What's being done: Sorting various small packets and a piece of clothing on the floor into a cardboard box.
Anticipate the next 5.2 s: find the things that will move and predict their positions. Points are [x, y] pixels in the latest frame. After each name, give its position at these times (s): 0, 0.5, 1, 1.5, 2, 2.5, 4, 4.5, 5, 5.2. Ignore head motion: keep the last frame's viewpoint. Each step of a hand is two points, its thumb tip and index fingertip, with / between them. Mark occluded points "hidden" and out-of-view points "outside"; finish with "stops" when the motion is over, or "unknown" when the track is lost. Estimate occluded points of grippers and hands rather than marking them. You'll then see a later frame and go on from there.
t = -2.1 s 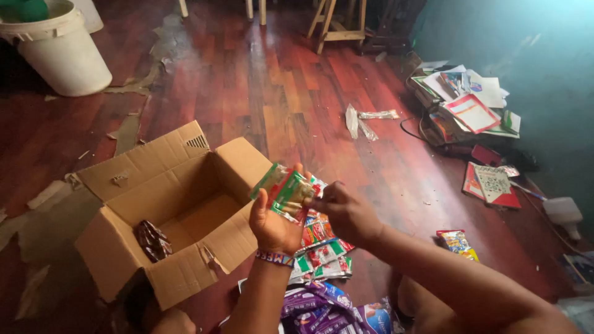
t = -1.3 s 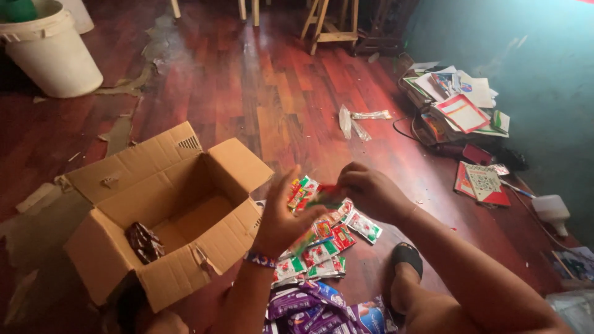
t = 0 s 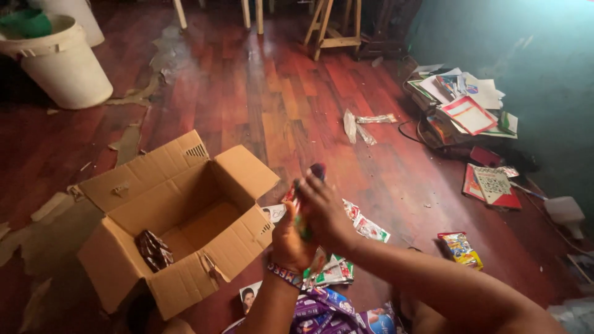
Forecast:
red and green curry sachet strip: [300, 221] [308, 221] [308, 223] [314, 194] [294, 183] [289, 202] [270, 172] [271, 161] [281, 152] [289, 156]
dark blue and purple cloth: [314, 174] [330, 190] [336, 190] [330, 193] [325, 195] [317, 195] [284, 150] [286, 149] hidden hidden
left hand: [283, 202]/[305, 180] [288, 192]/[302, 181] [303, 186]/[315, 180] [307, 169]/[308, 162] [294, 185]/[295, 185] [284, 200]/[282, 203] [265, 171]/[281, 169] [252, 162]/[280, 156] [263, 154]/[292, 148] [267, 154]/[293, 145]
right hand: [302, 209]/[297, 182] [334, 199]/[328, 186] [319, 199]/[319, 200] [318, 174]/[319, 175] [307, 192]/[314, 194] [299, 187]/[299, 191] [277, 169]/[274, 151] [279, 169]/[275, 157] [296, 156]/[297, 146] [292, 181]/[291, 176]

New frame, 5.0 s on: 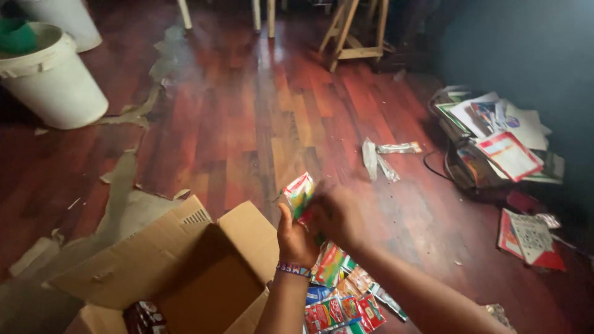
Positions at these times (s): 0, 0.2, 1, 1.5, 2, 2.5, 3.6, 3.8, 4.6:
red and green curry sachet strip: [300, 198] [309, 203] [331, 205] [337, 203] [336, 204] [329, 201] [327, 202] [329, 202] [331, 211]
left hand: [277, 205]/[312, 188] [283, 205]/[314, 186] [311, 208]/[347, 194] [317, 211]/[354, 199] [314, 212]/[352, 198] [306, 206]/[347, 189] [308, 222]/[340, 202] [307, 220]/[338, 201] [308, 218]/[332, 199]
right hand: [318, 205]/[320, 192] [314, 239]/[312, 232] [339, 244]/[333, 232] [355, 218]/[352, 210] [355, 226]/[350, 216] [340, 229]/[335, 216] [344, 221]/[344, 216] [341, 232]/[337, 227] [353, 227]/[347, 221]

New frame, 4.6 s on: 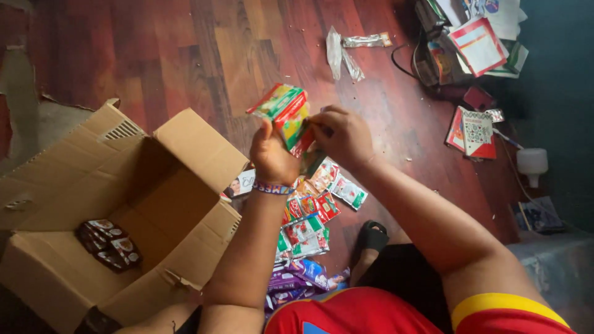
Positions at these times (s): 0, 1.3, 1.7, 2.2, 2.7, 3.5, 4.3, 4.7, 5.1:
red and green curry sachet strip: [287, 114] [286, 126] [299, 127] [287, 131] [289, 126] [294, 131] [288, 140] [311, 128] [332, 127]
dark blue and purple cloth: hidden [356, 135] [341, 168] [322, 169] hidden hidden [338, 154] [361, 165] [366, 159]
left hand: [260, 121]/[289, 100] [252, 120]/[278, 88] [279, 135]/[303, 107] [255, 132]/[294, 108] [265, 135]/[299, 103] [259, 126]/[307, 100] [244, 125]/[283, 95] [337, 142]/[336, 121] [317, 156]/[285, 96]
right hand: [311, 133]/[305, 127] [348, 117]/[347, 107] [326, 145]/[325, 140] [319, 142]/[311, 137] [315, 152]/[308, 148] [307, 164]/[301, 155] [326, 155]/[321, 151] [337, 132]/[331, 135] [353, 129]/[345, 131]

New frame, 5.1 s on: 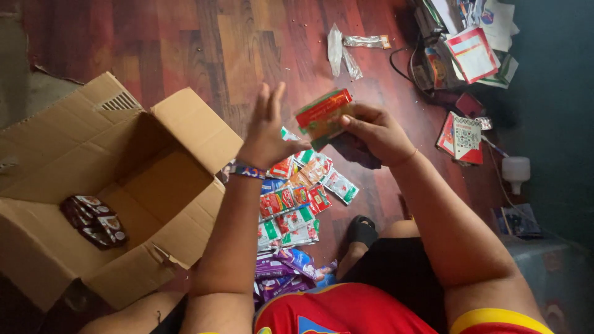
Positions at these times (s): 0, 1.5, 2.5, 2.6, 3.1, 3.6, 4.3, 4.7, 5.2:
red and green curry sachet strip: [324, 116] [326, 111] [312, 117] [284, 113] [151, 156] hidden hidden hidden hidden
dark blue and purple cloth: [355, 149] [360, 143] [341, 155] [334, 154] [222, 197] [174, 146] [193, 141] stops
left hand: [307, 146]/[279, 83] [314, 116]/[297, 113] [302, 116]/[295, 100] [275, 107]/[267, 91] [136, 145]/[132, 142] [182, 140]/[173, 150] [163, 138]/[155, 145] [141, 151]/[134, 153] [157, 134]/[150, 134]
right hand: [345, 118]/[336, 121] [356, 107]/[339, 95] [324, 125]/[313, 120] [324, 128]/[315, 121] [218, 194]/[213, 180] [168, 143]/[163, 124] [188, 130]/[189, 119] stops

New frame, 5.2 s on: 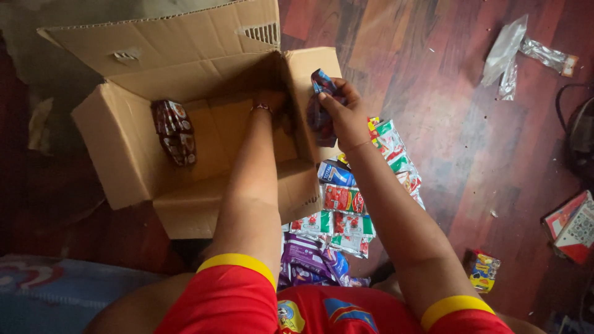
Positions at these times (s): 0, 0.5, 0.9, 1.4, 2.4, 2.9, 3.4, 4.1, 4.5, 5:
dark blue and purple cloth: [322, 109] [355, 109] [416, 125] [364, 168] [581, 172] [469, 193] [506, 192] outside [526, 118] [486, 156]
orange sachet strip: [394, 178] [394, 178] [394, 178] [351, 181] [502, 129] [450, 146] [444, 139] [492, 166] [467, 182] [457, 221]
left hand: [280, 75]/[271, 68] [270, 61]/[265, 52] [273, 44]/[264, 36] [334, 182]/[338, 164] [435, 96]/[428, 106] [441, 90]/[480, 94] [460, 127]/[487, 96] [502, 133]/[543, 109] [440, 121]/[531, 141] [453, 130]/[531, 158]
right hand: [321, 96]/[325, 83] [365, 89]/[362, 79] [429, 106]/[429, 107] [360, 178]/[365, 159] [570, 144]/[563, 151] [467, 162]/[481, 124] [478, 183]/[493, 156] outside [546, 139]/[545, 109] [498, 156]/[492, 147]

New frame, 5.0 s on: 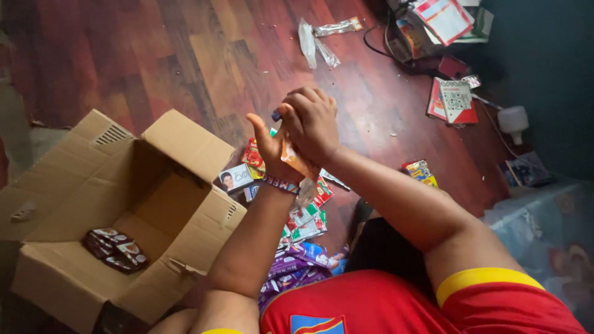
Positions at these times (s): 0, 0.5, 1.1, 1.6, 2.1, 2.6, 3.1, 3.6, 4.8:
dark blue and purple cloth: [278, 115] [317, 131] [355, 99] [344, 104] [334, 109] [278, 125] [273, 112] [309, 107] [261, 142]
orange sachet strip: [297, 161] [297, 181] [313, 90] [283, 126] [283, 114] [318, 127] [298, 119] [281, 113] [277, 117]
left hand: [248, 115]/[297, 98] [253, 99]/[269, 96] [279, 107]/[313, 121] [256, 112]/[296, 104] [280, 107]/[282, 91] [257, 109]/[295, 85] [240, 120]/[286, 98] [243, 101]/[276, 79] [225, 111]/[259, 88]
right hand: [280, 111]/[280, 108] [302, 143]/[303, 121] [352, 75]/[343, 82] [313, 141]/[302, 141] [319, 110]/[317, 95] [276, 133]/[275, 114] [278, 149]/[267, 118] [316, 96]/[309, 96] [280, 167]/[269, 143]

